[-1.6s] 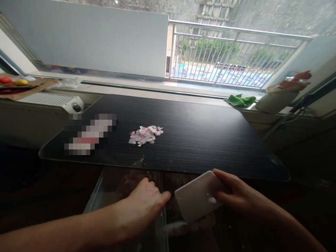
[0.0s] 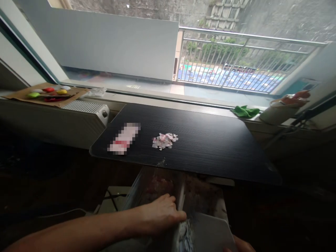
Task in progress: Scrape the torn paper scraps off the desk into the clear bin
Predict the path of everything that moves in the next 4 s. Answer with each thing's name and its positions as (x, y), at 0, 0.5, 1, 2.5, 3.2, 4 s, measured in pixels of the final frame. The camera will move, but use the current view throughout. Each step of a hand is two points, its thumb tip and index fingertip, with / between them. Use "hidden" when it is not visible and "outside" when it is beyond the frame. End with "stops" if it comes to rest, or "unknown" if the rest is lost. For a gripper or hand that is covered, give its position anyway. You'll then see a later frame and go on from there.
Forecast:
white plastic scraper: (207, 214) (206, 215) (208, 212) (225, 220) (213, 222) (221, 209)
left hand: (170, 219)/(175, 222) (163, 220)/(174, 211) (165, 214)/(178, 202) (172, 225)/(190, 203) (166, 227)/(178, 211) (162, 202)/(171, 189)

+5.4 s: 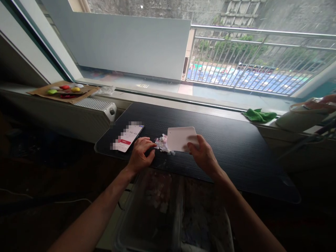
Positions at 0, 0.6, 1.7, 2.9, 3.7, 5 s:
white plastic scraper: (182, 139) (190, 145) (191, 153) (189, 159) (191, 153) (188, 149)
right hand: (190, 144)/(189, 140) (196, 151)/(197, 148) (197, 159)/(199, 156) (197, 162)/(197, 161) (198, 159)/(199, 157) (193, 155)/(194, 150)

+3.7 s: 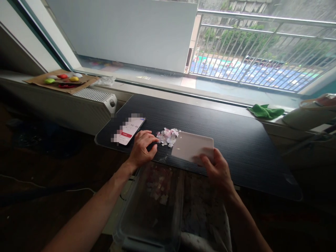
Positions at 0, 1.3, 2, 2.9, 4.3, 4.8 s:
white plastic scraper: (193, 148) (191, 143) (193, 142) (184, 141) (200, 146) (212, 154)
left hand: (155, 144)/(158, 143) (155, 144)/(159, 143) (156, 146)/(159, 144) (163, 158)/(169, 155) (158, 144)/(160, 142) (158, 144)/(160, 143)
right hand: (200, 154)/(201, 152) (196, 149)/(196, 145) (198, 149)/(199, 144) (191, 147)/(190, 142) (209, 154)/(207, 149) (220, 159)/(220, 155)

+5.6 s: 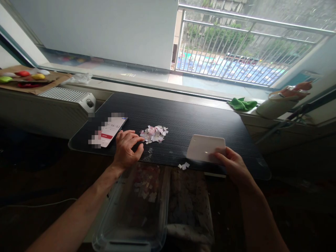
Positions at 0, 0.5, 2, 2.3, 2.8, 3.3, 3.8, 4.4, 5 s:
white plastic scraper: (206, 149) (203, 151) (169, 146) (168, 148) (171, 151) (183, 155) (180, 134) (187, 137) (184, 142)
right hand: (211, 152)/(213, 151) (208, 155)/(209, 152) (175, 149)/(176, 146) (175, 151)/(175, 149) (178, 154)/(178, 152) (188, 161)/(190, 159) (184, 139)/(187, 139) (191, 142)/(193, 142) (189, 147)/(191, 146)

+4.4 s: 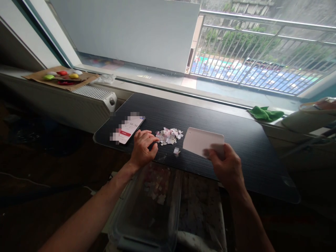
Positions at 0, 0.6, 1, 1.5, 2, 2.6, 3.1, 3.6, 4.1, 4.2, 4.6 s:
white plastic scraper: (204, 143) (200, 148) (206, 148) (213, 153) (221, 158) (219, 161) (200, 149) (191, 153) (189, 155) (191, 153) (191, 139)
right hand: (208, 149)/(209, 148) (206, 153)/(208, 152) (211, 154)/(212, 153) (219, 158)/(221, 157) (228, 162)/(229, 161) (226, 167)/(227, 163) (205, 155)/(206, 153) (197, 156)/(198, 156) (196, 159)/(197, 158) (197, 158)/(198, 157) (196, 145)/(198, 144)

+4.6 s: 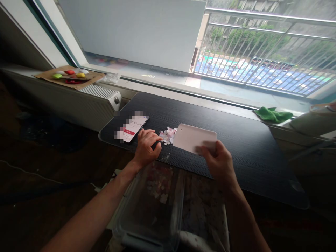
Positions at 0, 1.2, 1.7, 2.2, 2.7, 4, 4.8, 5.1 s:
white plastic scraper: (195, 139) (191, 142) (197, 144) (194, 143) (200, 143) (193, 137) (214, 143) (221, 151)
right hand: (200, 145)/(202, 144) (200, 147)/(202, 148) (202, 150)/(203, 147) (200, 148)/(200, 146) (206, 149)/(208, 146) (200, 144)/(201, 143) (221, 149)/(222, 147) (228, 155)/(228, 152)

